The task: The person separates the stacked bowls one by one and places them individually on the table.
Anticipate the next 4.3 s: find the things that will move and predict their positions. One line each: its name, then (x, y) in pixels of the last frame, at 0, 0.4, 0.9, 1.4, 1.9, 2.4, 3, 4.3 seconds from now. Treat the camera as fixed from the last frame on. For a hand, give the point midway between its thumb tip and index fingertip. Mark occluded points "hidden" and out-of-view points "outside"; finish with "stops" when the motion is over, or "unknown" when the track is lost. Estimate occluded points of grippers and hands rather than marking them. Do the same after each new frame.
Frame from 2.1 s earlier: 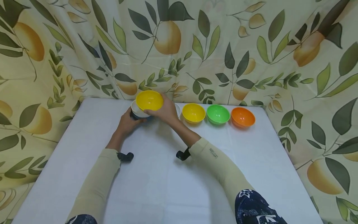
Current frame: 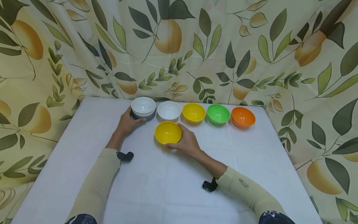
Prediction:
white plastic bowl: (143, 106) (143, 106) (143, 106) (144, 106) (143, 105) (143, 106) (143, 103) (158, 109)
right hand: (177, 133) (179, 129) (170, 115) (158, 105) (152, 106) (152, 107) (151, 104) (166, 109)

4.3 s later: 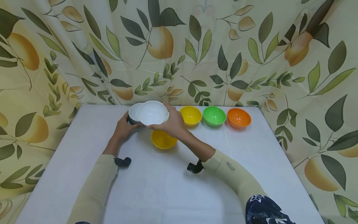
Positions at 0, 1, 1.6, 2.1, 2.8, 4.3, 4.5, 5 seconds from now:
white plastic bowl: (153, 114) (186, 132) (195, 139) (194, 139) (194, 135) stops
right hand: (162, 113) (195, 133) (203, 140) (203, 140) (204, 129) (151, 103) (148, 110) (148, 115)

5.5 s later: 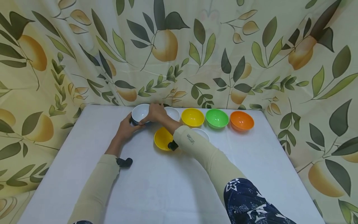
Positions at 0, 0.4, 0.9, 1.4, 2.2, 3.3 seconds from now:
white plastic bowl: (141, 113) (141, 112) (141, 110) (154, 122) (207, 132) (225, 139)
right hand: (152, 116) (152, 115) (151, 113) (164, 123) (215, 133) (231, 141)

